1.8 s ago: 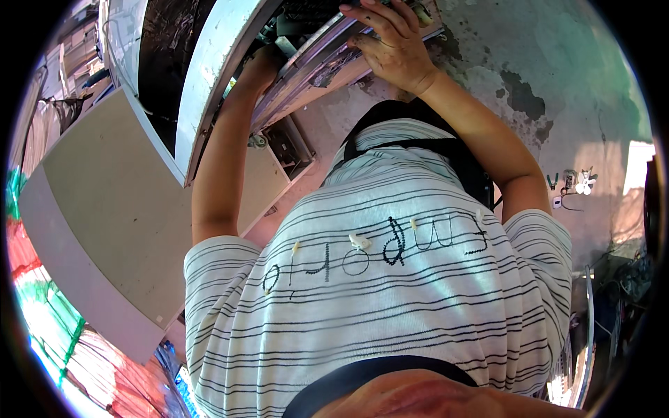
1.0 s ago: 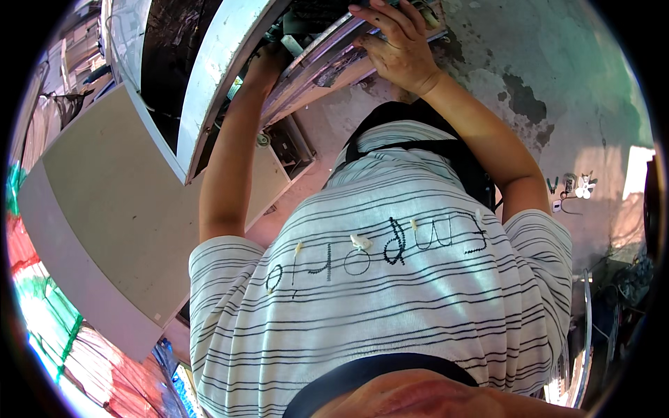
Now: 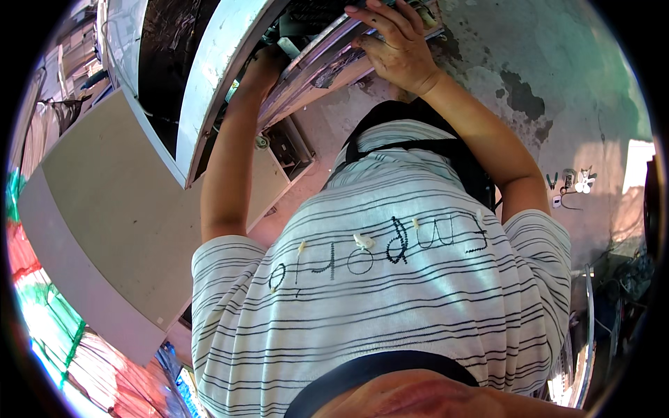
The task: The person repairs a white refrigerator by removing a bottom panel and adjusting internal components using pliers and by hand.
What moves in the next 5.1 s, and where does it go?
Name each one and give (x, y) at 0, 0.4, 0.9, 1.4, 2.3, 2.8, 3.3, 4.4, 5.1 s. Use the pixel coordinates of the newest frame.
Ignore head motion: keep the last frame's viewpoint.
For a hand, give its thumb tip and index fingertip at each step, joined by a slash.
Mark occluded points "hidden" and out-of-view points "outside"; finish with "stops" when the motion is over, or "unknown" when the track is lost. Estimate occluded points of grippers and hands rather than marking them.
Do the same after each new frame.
left hand: (284, 53)/(288, 52) (280, 53)/(283, 51) (280, 49)/(283, 51) (283, 53)/(284, 55) (281, 66)/(282, 59) (288, 57)/(284, 56) (290, 46)/(287, 44) (288, 51)/(286, 49) (286, 53)/(287, 49)
right hand: (363, 53)/(360, 43) (365, 53)/(357, 43) (362, 49)/(356, 40) (363, 54)/(359, 45) (362, 50)/(357, 45) (359, 52)/(360, 44) (310, 85)/(294, 70) (329, 93)/(295, 67) (331, 86)/(291, 69)

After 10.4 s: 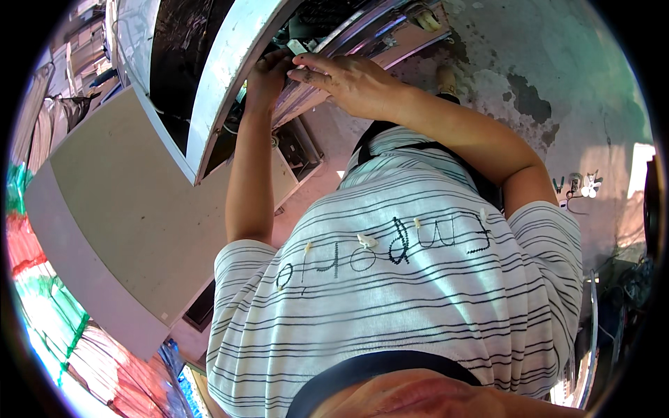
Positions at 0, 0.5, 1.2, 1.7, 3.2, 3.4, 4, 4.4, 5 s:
left hand: (287, 55)/(288, 50) (285, 53)/(286, 51) (285, 49)/(287, 49) (288, 48)/(285, 46) (291, 59)/(288, 50) (294, 62)/(295, 50) (297, 57)/(303, 60) (294, 61)/(294, 58) (288, 56)/(288, 50)

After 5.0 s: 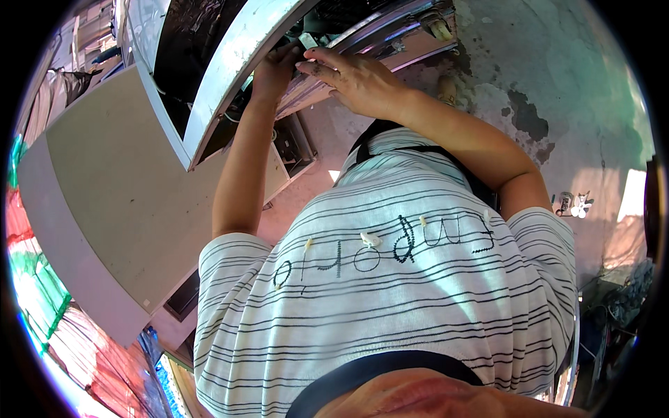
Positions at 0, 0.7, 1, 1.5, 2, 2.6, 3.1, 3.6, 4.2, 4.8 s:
left hand: (297, 49)/(297, 44) (292, 42)/(294, 45) (296, 43)/(301, 42) (297, 45)/(301, 40) (301, 44)/(297, 42) (297, 49)/(296, 44) (296, 53)/(294, 47) (292, 47)/(291, 45) (295, 54)/(289, 50) (281, 80)/(274, 75)
right hand: (338, 84)/(303, 66) (337, 83)/(303, 65) (337, 83)/(303, 65) (331, 83)/(303, 66) (332, 81)/(302, 67) (336, 81)/(302, 67) (333, 83)/(301, 66) (331, 81)/(302, 68) (334, 80)/(302, 67) (324, 85)/(303, 55)

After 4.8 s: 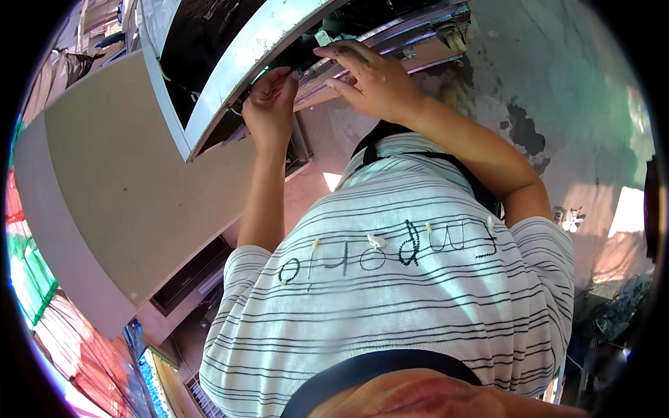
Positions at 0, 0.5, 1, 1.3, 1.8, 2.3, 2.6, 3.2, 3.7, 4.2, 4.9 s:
small dark metal bolt: hidden (313, 90) (303, 74) hidden hidden hidden hidden hidden hidden hidden hidden
left hand: (293, 76)/(285, 71) (291, 96)/(284, 83) (298, 80)/(296, 70) (306, 52)/(302, 45) (310, 49)/(303, 45) (302, 48)/(297, 42) (306, 49)/(299, 44) (316, 46)/(307, 42) (313, 46)/(311, 41) stops
right hand: (336, 84)/(320, 52) (323, 89)/(321, 82) (396, 93)/(409, 88) (422, 89)/(415, 59) (371, 65)/(351, 46) (373, 62)/(350, 42) (379, 59)/(351, 43) (378, 58)/(352, 45) (376, 57)/(350, 44) (375, 64)/(358, 48) (376, 56)/(351, 45)

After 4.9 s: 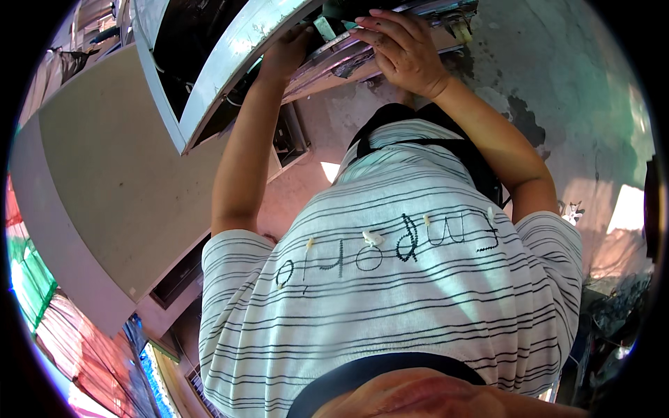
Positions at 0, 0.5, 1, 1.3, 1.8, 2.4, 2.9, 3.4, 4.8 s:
left hand: (308, 31)/(308, 27) (316, 33)/(317, 31) (305, 32)/(307, 26) (310, 31)/(311, 27) (312, 32)/(309, 30) (311, 39)/(319, 37) (315, 34)/(320, 37) (324, 37)/(326, 38) (309, 30)/(310, 26)

